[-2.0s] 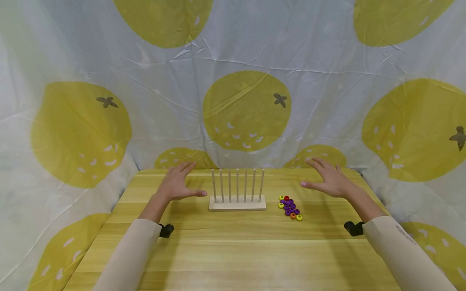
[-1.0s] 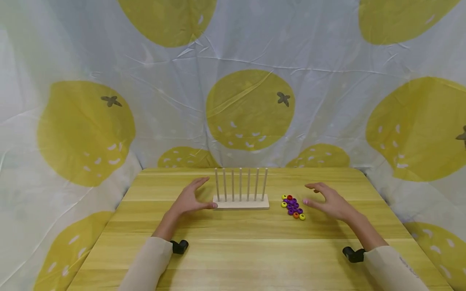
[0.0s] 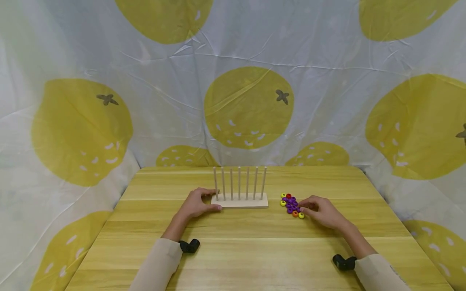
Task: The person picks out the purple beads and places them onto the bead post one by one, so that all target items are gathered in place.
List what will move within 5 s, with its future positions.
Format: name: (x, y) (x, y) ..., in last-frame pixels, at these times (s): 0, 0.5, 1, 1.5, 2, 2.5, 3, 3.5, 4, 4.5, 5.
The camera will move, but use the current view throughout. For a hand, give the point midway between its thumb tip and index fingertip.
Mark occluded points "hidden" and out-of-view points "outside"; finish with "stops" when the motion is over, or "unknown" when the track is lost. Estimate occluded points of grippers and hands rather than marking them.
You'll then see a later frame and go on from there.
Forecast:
purple bead: (299, 209) (299, 210) (299, 208) (298, 198) (285, 179) (273, 167) (253, 160) (235, 163) (219, 166) (214, 167) (218, 199)
right hand: (295, 209) (296, 210) (296, 211) (294, 200) (281, 182) (269, 170) (248, 162) (230, 165) (214, 168) stops

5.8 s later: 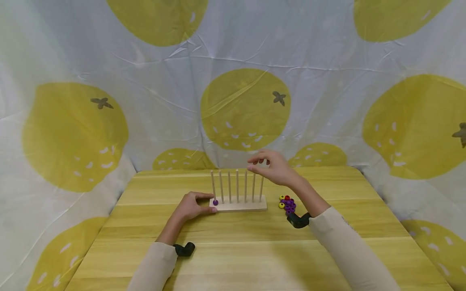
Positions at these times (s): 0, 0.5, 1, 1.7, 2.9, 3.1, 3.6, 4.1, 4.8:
purple bead: (294, 205) (294, 205) (294, 205) (294, 205) (294, 204) (295, 201) (293, 192) (289, 183) (270, 167)
right hand: (243, 167) (270, 175) (288, 188) (292, 203) (291, 206) (292, 204) (289, 195) (284, 185) (266, 169)

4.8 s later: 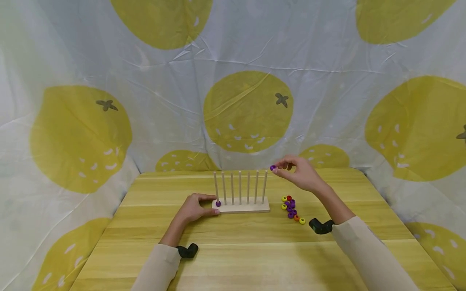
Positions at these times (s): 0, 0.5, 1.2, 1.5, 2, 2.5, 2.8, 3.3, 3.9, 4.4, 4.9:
purple bead: (273, 168) (252, 163) (225, 166) (218, 168) (215, 170) (218, 201) stops
right hand: (269, 170) (248, 165) (220, 168) (214, 171) (210, 173) (210, 174) (216, 173) (238, 169) (269, 176) (284, 186) (291, 195)

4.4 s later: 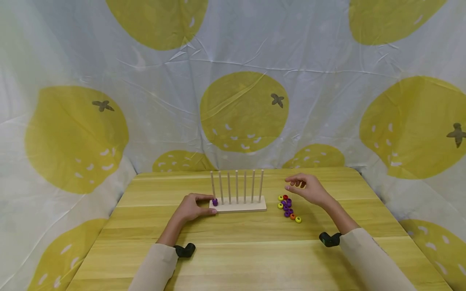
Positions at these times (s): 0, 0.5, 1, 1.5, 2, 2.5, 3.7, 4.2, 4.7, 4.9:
purple bead: (289, 202) (289, 202) (289, 202) (289, 201) (289, 199) (293, 190) (271, 168) (256, 164) (242, 164) (235, 165)
right hand: (280, 185) (287, 194) (286, 200) (285, 202) (286, 201) (288, 193) (267, 171) (253, 167) (238, 165) (231, 167)

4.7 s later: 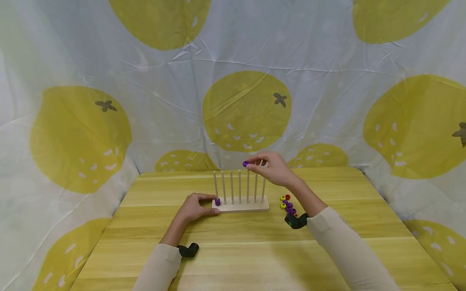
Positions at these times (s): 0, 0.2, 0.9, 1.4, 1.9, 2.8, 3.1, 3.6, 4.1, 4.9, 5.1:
purple bead: (245, 164) (238, 165) (223, 167) (215, 168) (217, 196) stops
right hand: (241, 165) (234, 167) (218, 169) (210, 171) (209, 173) (230, 170) (243, 168) (265, 173) (279, 183) (290, 204) (291, 206)

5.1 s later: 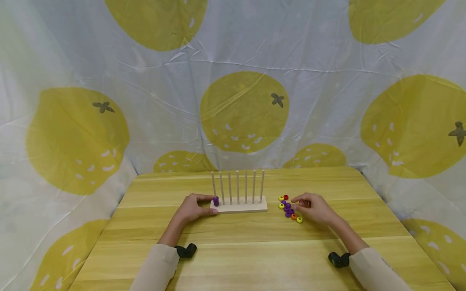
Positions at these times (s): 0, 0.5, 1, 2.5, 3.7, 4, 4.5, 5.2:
purple bead: (291, 211) (291, 211) (292, 211) (287, 187) (251, 164) (238, 162) (223, 164) (212, 169)
right hand: (289, 206) (289, 210) (288, 212) (284, 189) (248, 166) (235, 164) (220, 166) (209, 171)

